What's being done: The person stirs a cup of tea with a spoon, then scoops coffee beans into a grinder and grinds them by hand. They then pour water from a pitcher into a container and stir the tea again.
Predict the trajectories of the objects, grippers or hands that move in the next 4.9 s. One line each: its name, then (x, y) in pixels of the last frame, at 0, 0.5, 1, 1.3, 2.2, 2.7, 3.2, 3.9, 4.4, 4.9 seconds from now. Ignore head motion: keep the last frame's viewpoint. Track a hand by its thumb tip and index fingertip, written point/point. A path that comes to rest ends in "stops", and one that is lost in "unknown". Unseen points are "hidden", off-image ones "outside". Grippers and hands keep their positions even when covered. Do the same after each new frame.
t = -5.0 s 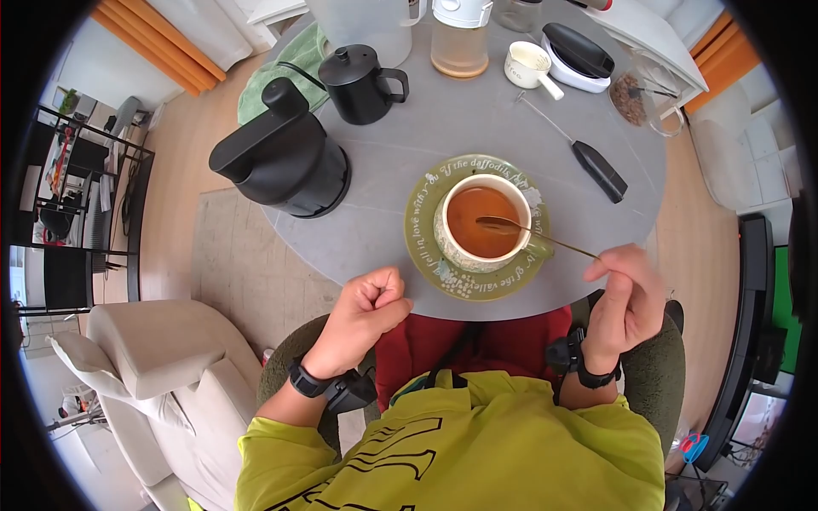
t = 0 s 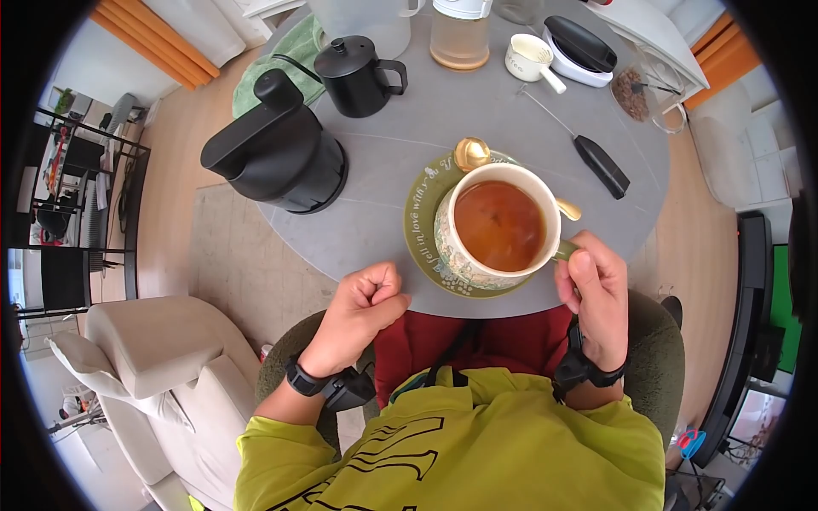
floral teacup with green handle: (500, 226) (505, 228) (503, 229) (507, 233) (513, 231) (510, 235) (518, 226) (515, 229) (508, 229) (515, 237)
right hand: (574, 250)/(556, 269) (582, 258)/(560, 274) (579, 256)/(560, 275) (584, 256)/(568, 277) (593, 253)/(573, 275) (591, 254)/(570, 274) (599, 248)/(574, 270) (598, 252)/(573, 277) (594, 243)/(577, 281) (605, 250)/(580, 287)

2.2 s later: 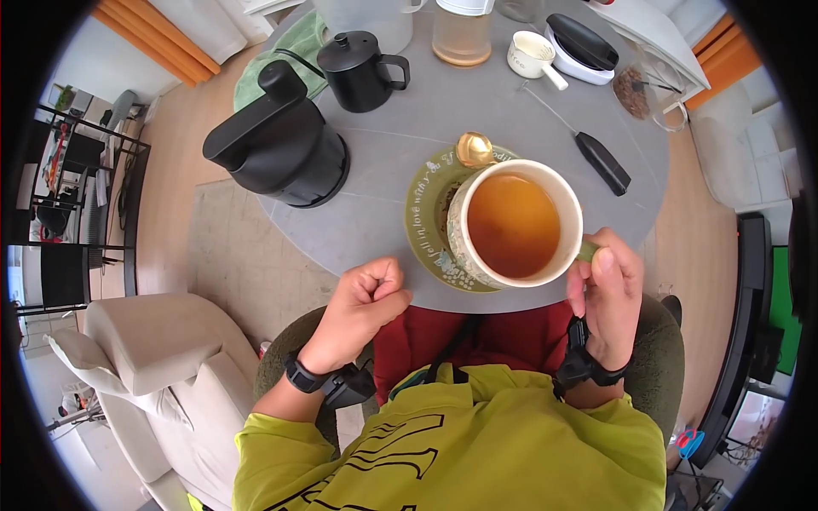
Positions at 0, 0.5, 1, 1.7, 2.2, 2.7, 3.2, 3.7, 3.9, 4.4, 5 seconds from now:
right hand: (595, 246)/(575, 269) (593, 248)/(572, 268) (601, 241)/(576, 264) (600, 246)/(575, 271) (596, 236)/(579, 275) (607, 243)/(582, 281) (598, 238)/(577, 284) (600, 232)/(585, 282) (601, 227)/(584, 278) (603, 238)/(587, 284) (609, 230)/(592, 280)

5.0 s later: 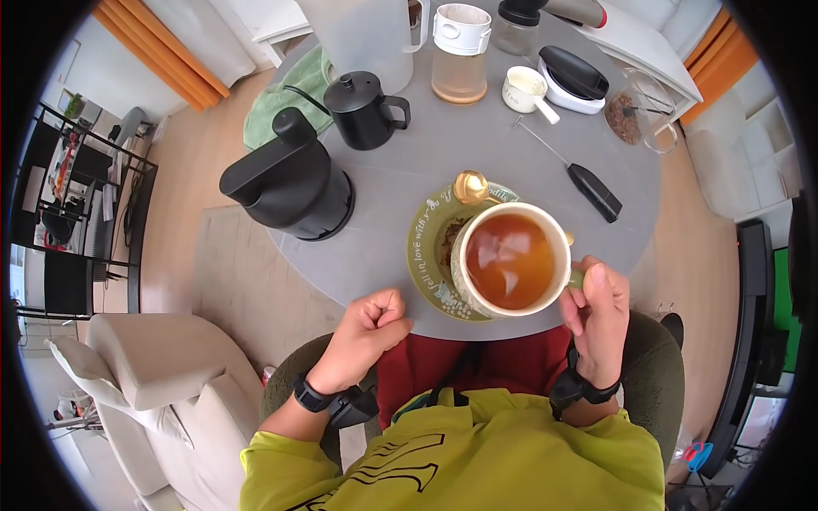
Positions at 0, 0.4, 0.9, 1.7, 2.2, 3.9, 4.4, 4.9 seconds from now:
floral teacup with green handle: (511, 261) (511, 260) (505, 261) (499, 337) (516, 271) (481, 247) stops
right hand: (594, 260)/(580, 306) (596, 263)/(581, 309) (587, 267)/(574, 310) (613, 360)/(567, 352) (619, 284)/(579, 312) (546, 253)/(536, 289) (545, 256)/(532, 282) (540, 257)/(527, 272)

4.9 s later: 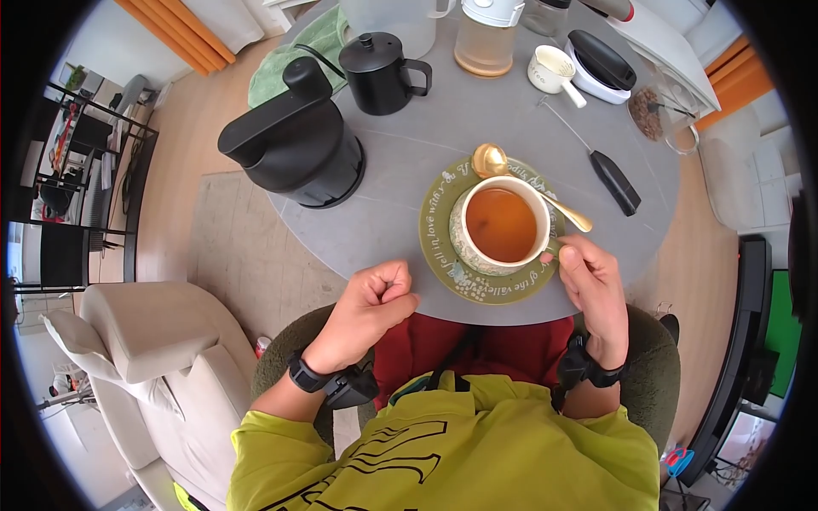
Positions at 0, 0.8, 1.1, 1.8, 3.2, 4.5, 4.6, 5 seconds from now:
floral teacup with green handle: (500, 226) (500, 226) (500, 226) (500, 226) (507, 143) (509, 135) stops
gold teaspoon: (530, 187) (534, 190) (531, 187) (532, 190) (542, 124) hidden hidden hidden
green saucer with lettering: (491, 230) (491, 230) (491, 230) (491, 230) (502, 156) (501, 143) stops
right hand: (563, 245)/(547, 260) (576, 225)/(578, 207) (577, 220)/(576, 214) (582, 217)/(575, 213) (584, 150)/(576, 132) (467, 47)/(445, 45) (426, 77)/(408, 65) (319, 182)/(332, 103)

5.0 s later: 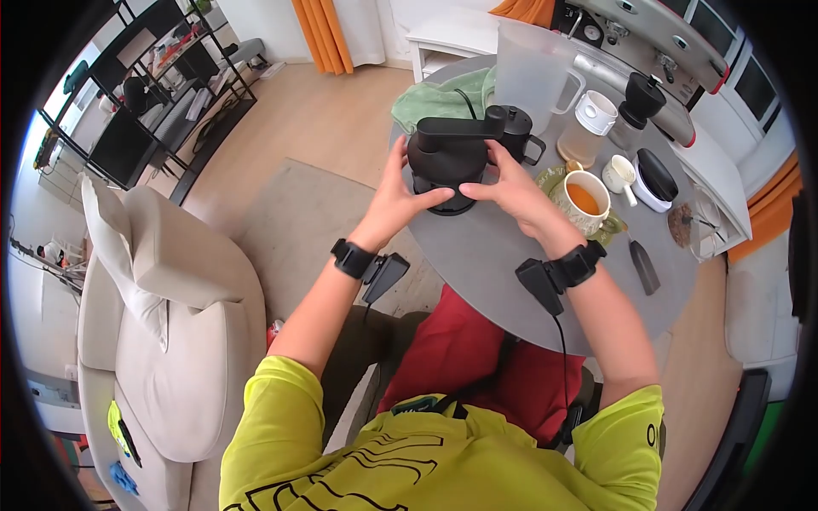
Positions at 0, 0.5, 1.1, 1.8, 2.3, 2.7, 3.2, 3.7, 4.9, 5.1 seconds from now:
black grinder lid with crank handle: (449, 147) (462, 157) (567, 285) (571, 288) (574, 298) (576, 302) (573, 299) (575, 313) (572, 298) (571, 300)
dark translucent grinder bowl with blades: (446, 190) (458, 202) (546, 317) (548, 321) (547, 319) (547, 323) (547, 321) hidden (546, 323) (545, 323)
left hand: (448, 194)/(402, 139) (472, 211)/(427, 139) (542, 333)/(545, 236) (539, 336)/(544, 238) (536, 331)/(543, 241) (545, 334)/(551, 239) (547, 331)/(552, 240) unknown
right hand: (464, 187)/(480, 142) (477, 203)/(498, 147) (561, 331)/(598, 289) (573, 338)/(623, 296) (609, 319)/(631, 291) (623, 320)/(636, 290) (623, 318)/(634, 299) (628, 326)/(639, 299) (629, 323)/(643, 293) (635, 327)/(648, 298)

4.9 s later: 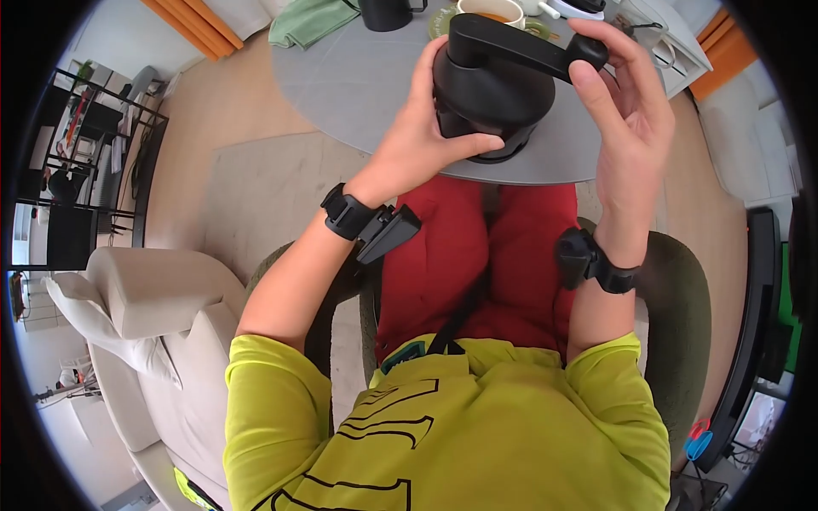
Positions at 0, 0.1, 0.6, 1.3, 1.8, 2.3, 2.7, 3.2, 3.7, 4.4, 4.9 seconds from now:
black grinder lid with crank handle: (495, 74) (494, 74) (492, 75) (493, 75) (497, 72) (499, 76) (504, 78) (506, 74) (431, 4) (354, 62) (346, 59)
dark translucent grinder bowl with blades: (486, 128) (485, 128) (484, 130) (484, 128) (491, 129) (497, 130) (507, 130) (507, 122) (504, 85) (491, 80) (491, 81)
right hand: (586, 63)/(580, 25) (595, 60)/(588, 21) (591, 67)/(576, 27) (580, 74)/(589, 23) (579, 79)/(592, 29) (558, 98)/(598, 35) (487, 152)/(542, 65) (486, 147)/(538, 64) stops

